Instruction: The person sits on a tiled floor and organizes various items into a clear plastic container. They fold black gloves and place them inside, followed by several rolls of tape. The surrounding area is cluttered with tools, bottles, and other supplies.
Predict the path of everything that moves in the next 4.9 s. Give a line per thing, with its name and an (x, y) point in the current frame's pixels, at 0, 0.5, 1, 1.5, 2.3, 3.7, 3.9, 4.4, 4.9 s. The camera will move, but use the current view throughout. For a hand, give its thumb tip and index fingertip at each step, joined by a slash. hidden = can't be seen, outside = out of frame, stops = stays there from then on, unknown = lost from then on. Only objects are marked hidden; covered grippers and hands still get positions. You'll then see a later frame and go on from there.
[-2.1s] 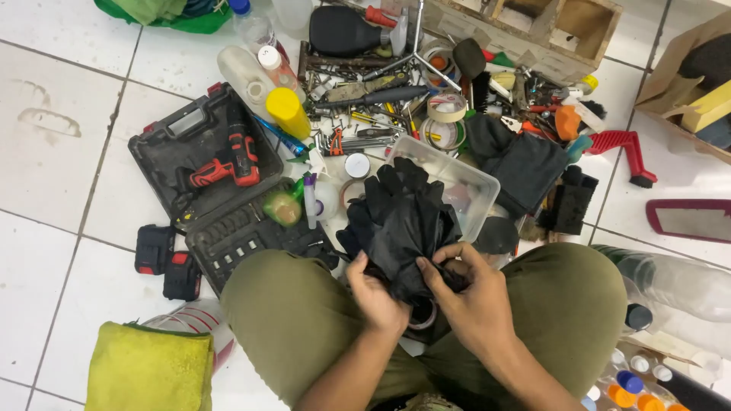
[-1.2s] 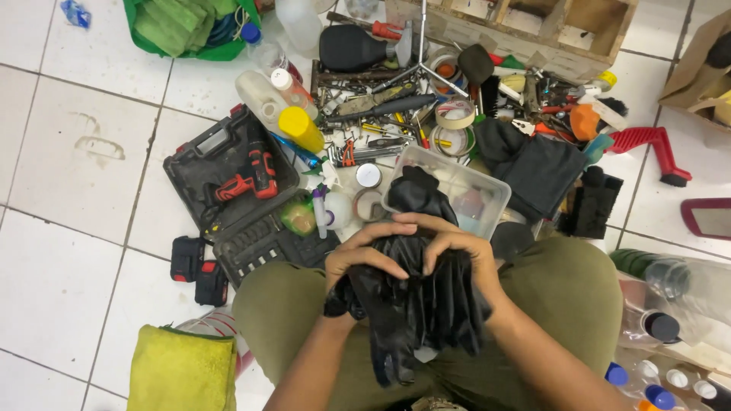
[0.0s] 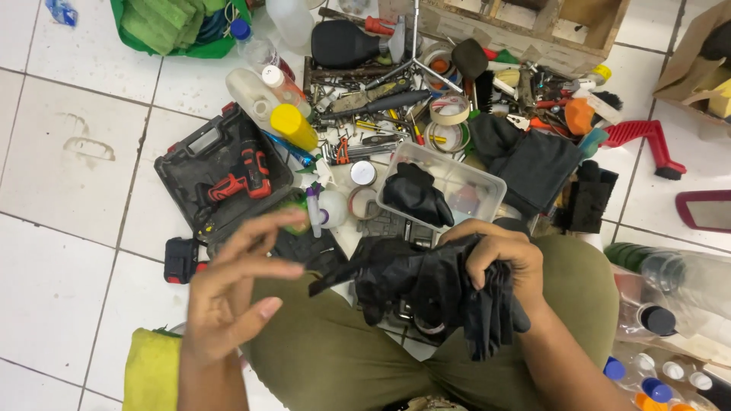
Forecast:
bunch of black gloves: (428, 285) (411, 272) (410, 228) (458, 215) (466, 171) (416, 191) (420, 191) (415, 189) (422, 186)
dark grey folded cloth: (537, 169) (537, 169) (537, 169) (537, 169) (537, 169) (537, 169) (537, 169) (537, 169) (552, 162)
clear rectangular plastic container: (442, 191) (442, 191) (442, 191) (442, 191) (442, 191) (442, 191) (442, 191) (442, 191) (475, 183)
left hand: (279, 301)/(299, 273) (380, 252)/(378, 241) (399, 244)/(384, 204) (418, 231)/(406, 174) (448, 188)/(433, 156) (400, 202)/(402, 193) (403, 203)/(409, 185) (404, 223)/(435, 165) (450, 213)/(464, 169)
right hand: (461, 272)/(478, 286) (497, 243)/(433, 210) (415, 245)/(409, 205) (468, 212)/(479, 153) (459, 176)/(462, 159) (419, 193)/(418, 168) (427, 182)/(420, 164) (422, 186)/(418, 170) (550, 168)/(585, 159)

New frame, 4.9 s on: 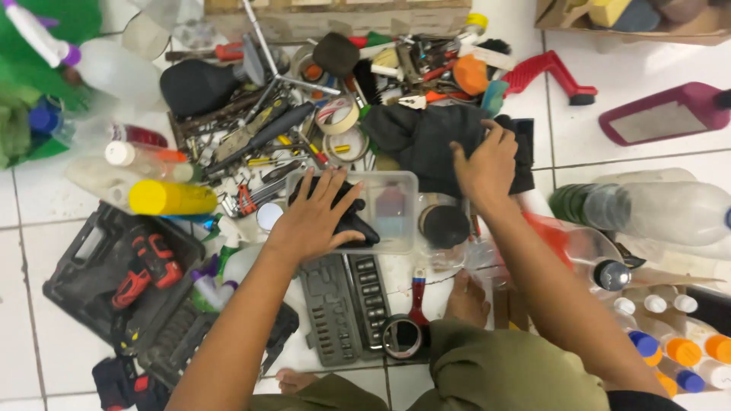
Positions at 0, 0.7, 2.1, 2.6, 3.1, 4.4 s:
bunch of black gloves: (337, 211) (303, 212) stops
dark grey folded cloth: (445, 146) (453, 143) (352, 216) (347, 216) (357, 217) (358, 211)
left hand: (364, 238)/(363, 184) (403, 191)/(396, 184) (354, 232)/(356, 218) (357, 213)/(351, 224) (361, 210)/(349, 204) (347, 209)/(341, 191)
right hand: (455, 147)/(485, 125) (461, 150)/(483, 142) (400, 211)/(392, 187) (377, 202)/(392, 172) (398, 209)/(396, 191) (417, 202)/(401, 184)

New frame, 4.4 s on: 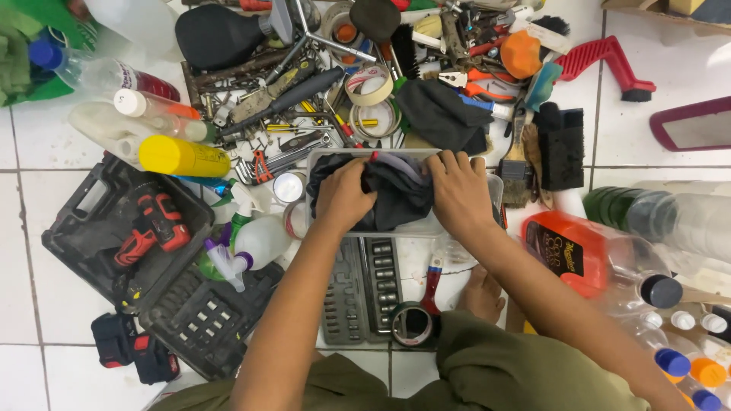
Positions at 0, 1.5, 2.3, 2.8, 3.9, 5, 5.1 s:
dark grey folded cloth: (394, 194) (426, 202) (400, 204) (404, 217) (391, 197) (406, 193) (411, 190)
left hand: (374, 189)/(369, 169) (368, 163)/(378, 132) (380, 210)/(370, 221) (386, 213)/(389, 211) (381, 200)/(381, 176) (390, 202)/(387, 175) (399, 192)/(395, 169)
right hand: (448, 189)/(434, 168) (427, 195)/(410, 172) (409, 191)/(413, 180) (403, 180)/(386, 172) (417, 204)/(397, 177) (454, 142)/(448, 123) (442, 167)/(451, 134)

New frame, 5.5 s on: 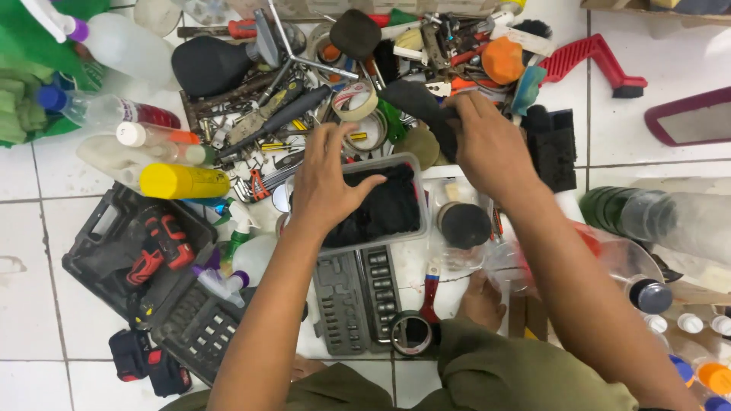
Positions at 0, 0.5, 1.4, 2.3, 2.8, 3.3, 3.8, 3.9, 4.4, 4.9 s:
small dark grey cloth: (425, 111) (379, 205) (390, 200) (379, 201) (377, 201) (376, 197) (339, 234) stops
left hand: (381, 176)/(356, 124) (341, 177)/(348, 171) (376, 208)/(382, 182) (366, 226)/(364, 184) (361, 214)/(363, 181) (361, 218)/(360, 180) (365, 317)/(353, 264) (378, 331)/(371, 275) (350, 286)/(349, 239) (334, 234)/(339, 236)
right hand: (452, 119)/(447, 107) (413, 174)/(411, 168) (411, 174)/(405, 163) (412, 210)/(388, 184) (402, 201)/(381, 175) (402, 198)/(386, 175) (439, 168)/(417, 147) (466, 142)/(453, 130) (419, 127)/(418, 117) (396, 159)/(394, 151)

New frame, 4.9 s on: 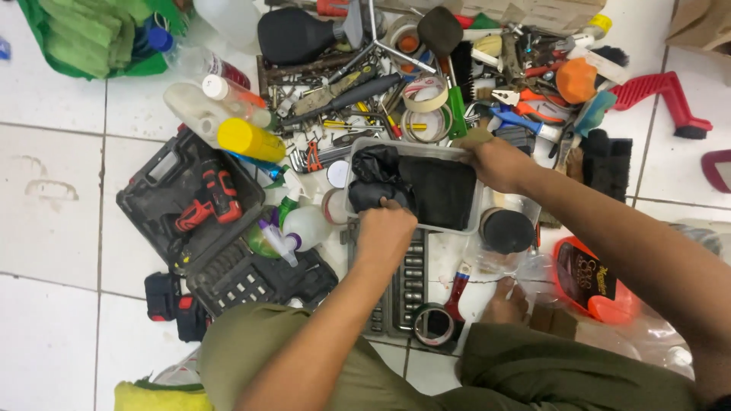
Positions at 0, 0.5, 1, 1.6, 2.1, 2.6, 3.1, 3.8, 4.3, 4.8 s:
clear rectangular plastic container: (413, 186) (394, 176) (383, 183) (390, 190) stops
left hand: (387, 216)/(391, 219) (379, 263)/(401, 216) (395, 254)/(399, 236) outside/(470, 251) unknown
right hand: (458, 156)/(455, 149) (444, 217)/(442, 193) (412, 234)/(392, 197) outside/(631, 270) unknown

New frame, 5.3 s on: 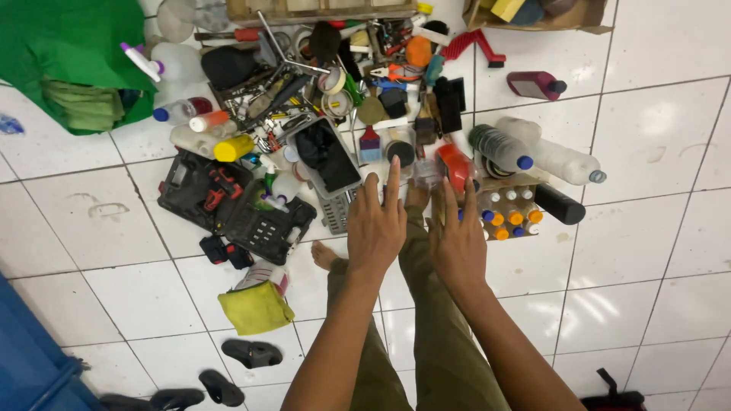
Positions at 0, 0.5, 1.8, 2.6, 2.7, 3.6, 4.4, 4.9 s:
clear rectangular plastic container: (326, 158) (326, 158) (326, 158) (326, 158) (326, 158) (326, 158) (328, 159) (347, 168)
left hand: (397, 199)/(396, 160) (435, 151)/(440, 109) (329, 177)/(314, 154) (407, 164)/(402, 141) (409, 169)/(409, 138) (391, 162)/(392, 133) (352, 178)/(341, 158) (374, 180)/(353, 168)
right hand: (431, 219)/(446, 180) (450, 167)/(464, 126) (339, 139)/(326, 93) (443, 193)/(466, 152) (446, 191)/(461, 150) (403, 164)/(396, 134) (362, 177)/(342, 139) (374, 160)/(363, 121)

